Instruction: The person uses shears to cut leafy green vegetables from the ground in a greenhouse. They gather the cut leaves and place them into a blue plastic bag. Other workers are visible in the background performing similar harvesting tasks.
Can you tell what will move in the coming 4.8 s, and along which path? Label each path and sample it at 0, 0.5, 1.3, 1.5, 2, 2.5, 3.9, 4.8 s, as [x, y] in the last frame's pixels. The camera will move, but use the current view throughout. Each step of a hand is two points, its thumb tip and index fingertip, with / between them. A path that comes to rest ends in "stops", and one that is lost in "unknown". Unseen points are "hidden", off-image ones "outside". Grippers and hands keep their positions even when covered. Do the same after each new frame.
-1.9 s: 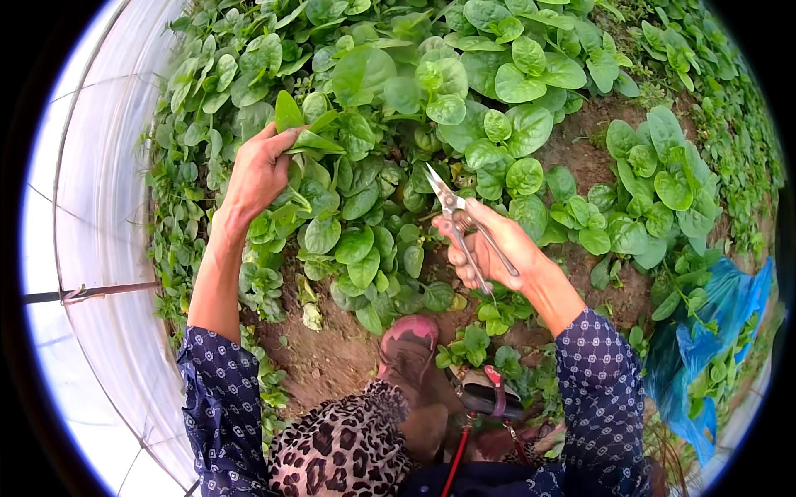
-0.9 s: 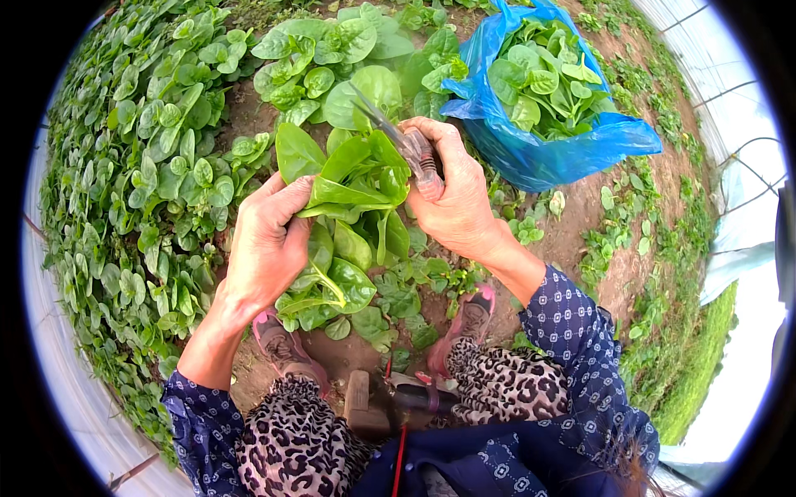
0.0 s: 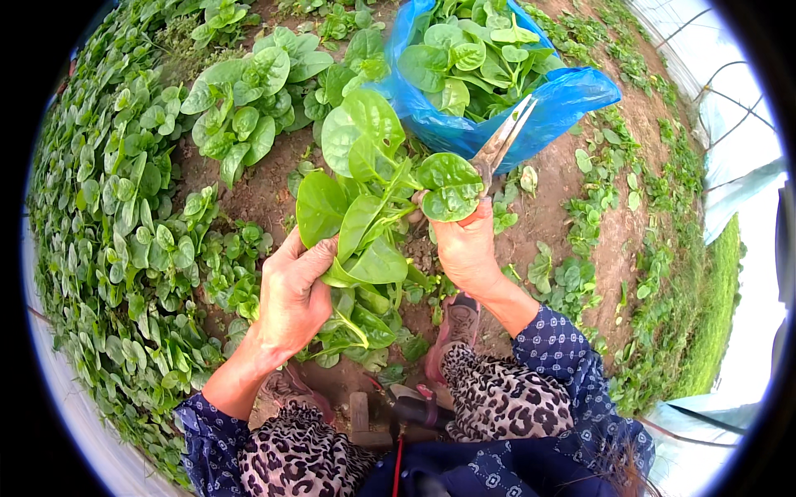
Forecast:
metal shears with orange grips: [489, 159] [461, 165] [658, 166] [661, 196] [666, 196] [644, 203] [234, 241] [239, 246]
bunch of green leaves: [363, 205] [356, 217] [513, 37] [515, 63] [510, 58] hidden hidden hidden
left hand: [322, 261]/[355, 229] [316, 263]/[337, 237] [493, 7]/[504, 14] [531, 71]/[532, 71] [531, 122]/[556, 95] [524, 136]/[532, 106] [199, 223]/[198, 201] [204, 224]/[196, 213]
right hand: [418, 200]/[419, 185] [428, 202]/[432, 182] [629, 150]/[643, 136] [632, 177]/[638, 158] [647, 191]/[644, 163] [631, 200]/[619, 174] [228, 215]/[229, 245] [223, 227]/[238, 247]

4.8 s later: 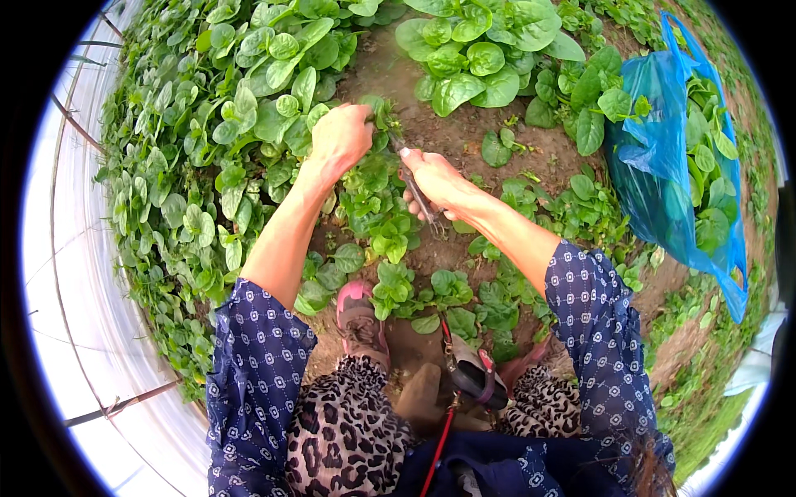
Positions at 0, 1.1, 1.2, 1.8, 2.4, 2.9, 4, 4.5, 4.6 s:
metal shears with orange grips: [412, 176] [531, 230] [528, 222] [464, 115] [465, 103] [448, 89] [563, 260] [570, 255] [556, 240]
bunch of green leaves: hidden hidden hidden [425, 46] [374, 66] [413, 77] [732, 126] [707, 169] [707, 169]
left hand: [372, 130]/[365, 113] [467, 115]/[478, 90] [459, 112]/[466, 82] [423, 87]/[421, 62] [376, 42]/[353, 60] [426, 54]/[425, 30] [731, 127]/[721, 89] [514, 108]/[514, 95] [452, 93]/[447, 71]
right hand: [406, 147]/[406, 176] [546, 218]/[522, 239] [544, 209]/[521, 232] [473, 89]/[459, 115] [475, 77]/[455, 99] [454, 60]/[435, 79] [583, 246]/[550, 264] [586, 253]/[558, 268] [570, 232]/[546, 250]

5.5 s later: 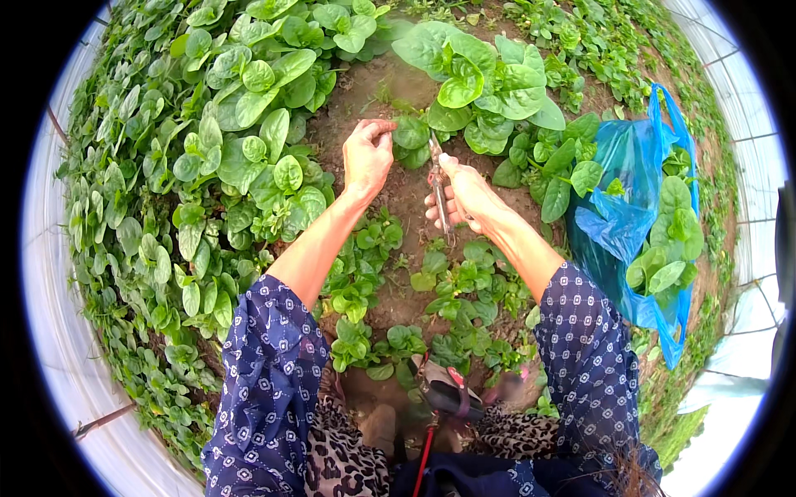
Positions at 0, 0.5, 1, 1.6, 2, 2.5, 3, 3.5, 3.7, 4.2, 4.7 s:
metal shears with orange grips: [438, 178] [448, 171] [453, 176] [471, 186] [457, 177] [502, 274] [525, 304] [500, 204] [475, 136] [446, 128] [444, 133]
small sprig of green leaves: [409, 134] [409, 134] [408, 140] [372, 138] [399, 152] [510, 169] hidden hidden hidden hidden hidden
bunch of green leaves: hidden hidden hidden hidden hidden hidden [497, 77] [497, 77] [497, 77] [464, 66] [449, 68]
left hand: [386, 132]/[392, 125] [374, 125]/[376, 130] [414, 132]/[395, 114] [386, 119]/[387, 122] [406, 133]/[403, 137] [509, 147]/[512, 158] [610, 195]/[616, 182] [429, 103]/[455, 66] [408, 108]/[440, 71] [411, 86]/[436, 72] [405, 82]/[433, 64]
right hand: [446, 154]/[436, 182] [450, 157]/[445, 180] [451, 147]/[454, 177] [466, 161]/[469, 186] [449, 156]/[452, 174] [507, 269]/[497, 287] [536, 302]/[514, 316] [516, 195]/[492, 216] [495, 123]/[470, 143] [461, 103]/[439, 123] [458, 108]/[439, 128]

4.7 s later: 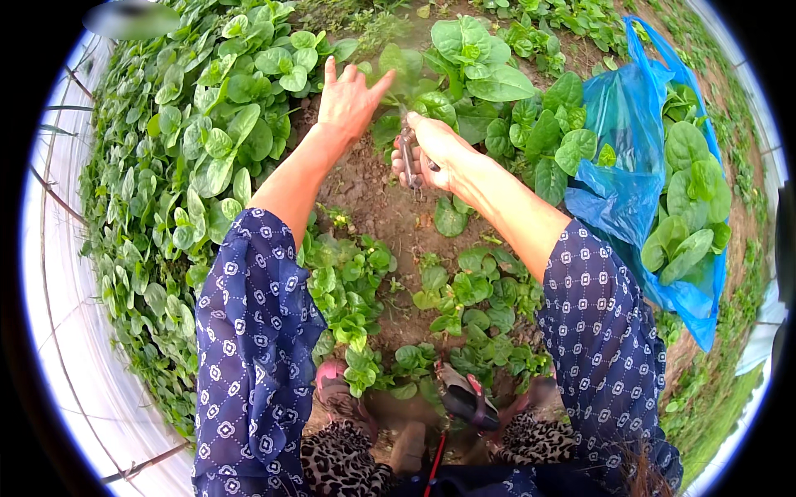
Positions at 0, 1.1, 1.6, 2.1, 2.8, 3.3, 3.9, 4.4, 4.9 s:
metal shears with orange grips: [408, 144] [411, 123] [409, 154] [504, 224] [440, 161] [435, 157] [512, 286] [557, 356] [504, 352]
bunch of green leaves: [363, 84] [298, 147] [298, 181] [408, 144] [394, 126] [391, 123] [483, 171] [741, 196] [715, 178]
left hand: [361, 102]/[383, 75] [314, 128]/[315, 99] [325, 161]/[334, 138] [445, 156]/[488, 137] [366, 130]/[385, 105] [368, 128]/[384, 106] [406, 143]/[401, 108] [717, 145]/[709, 132] [695, 140]/[663, 105]
right hand: [415, 114]/[401, 141] [424, 99]/[405, 121] [413, 143]/[410, 166] [517, 207]/[496, 228] [445, 137]/[439, 169] [434, 134]/[431, 159] [521, 280]/[510, 298] [567, 358]/[547, 371] [557, 377]/[535, 382]

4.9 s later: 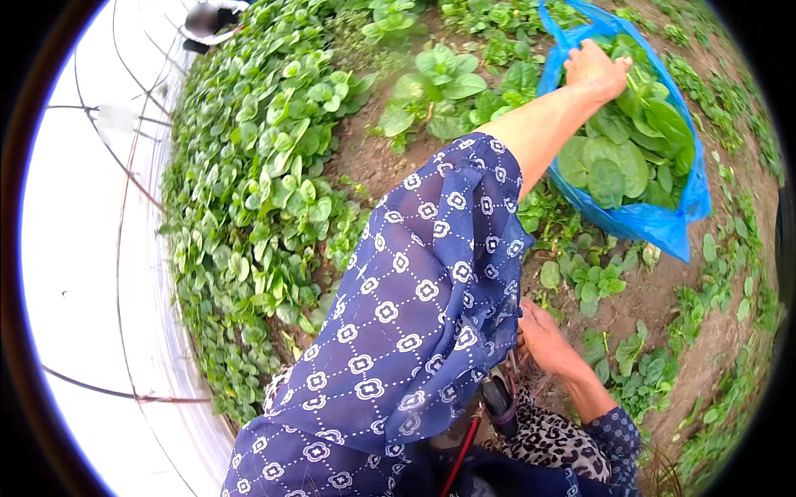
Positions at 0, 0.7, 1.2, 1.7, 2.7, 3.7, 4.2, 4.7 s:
metal shears with orange grips: [460, 271] [395, 260] [334, 228] [328, 219] [318, 205] [289, 225] [289, 229] [290, 217]
bunch of green leaves: [641, 87] [641, 104] stops
bunch of green leaves: hidden [317, 203] [310, 204] [278, 221] [307, 203] [250, 223] [256, 193] [241, 201]
left hand: [622, 69]/[587, 55] [320, 215]/[312, 199] [307, 209]/[308, 205] [269, 226]/[265, 222] [302, 207]/[312, 188] [243, 230]/[240, 221] [276, 197]/[259, 201] [245, 205]/[238, 202]
right hand: [517, 304]/[503, 318] [395, 248]/[399, 271] [331, 210]/[334, 231] [329, 203]/[323, 226] [321, 190]/[312, 207] [288, 207]/[284, 228] [284, 212]/[288, 232] [291, 198]/[286, 218]

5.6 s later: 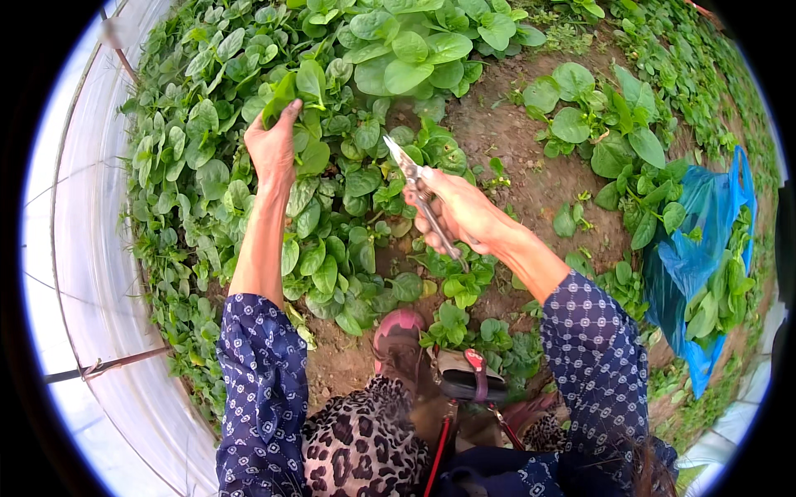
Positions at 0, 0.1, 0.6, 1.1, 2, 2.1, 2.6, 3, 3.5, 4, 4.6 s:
metal shears with orange grips: [418, 190] [477, 225] [591, 352] [714, 344] [732, 402] [735, 392] [717, 441] hidden hidden [744, 349] [679, 284]
blue plastic bag: [699, 258] [699, 258] [699, 258] [699, 258] [717, 291] [717, 280] [705, 279] stops
bunch of green leaves: [298, 112] [293, 122] [717, 204] [746, 322] [743, 314] [743, 314] hidden hidden hidden hidden hidden
left hand: [302, 101]/[293, 96] [285, 108]/[280, 103] [740, 210]/[728, 160] [740, 311]/[742, 299] [692, 348]/[698, 336] [723, 354]/[729, 340] [209, 281]/[205, 245] [297, 283]/[289, 262] [293, 299]/[287, 283] [457, 293]/[465, 281] [471, 257]/[479, 254]
right hand: [430, 171]/[418, 201] [490, 214]/[476, 240] [594, 365]/[580, 364] [697, 358]/[705, 354] [728, 400]/[738, 378] [731, 387]/[738, 366] [716, 437]/[722, 420] unknown

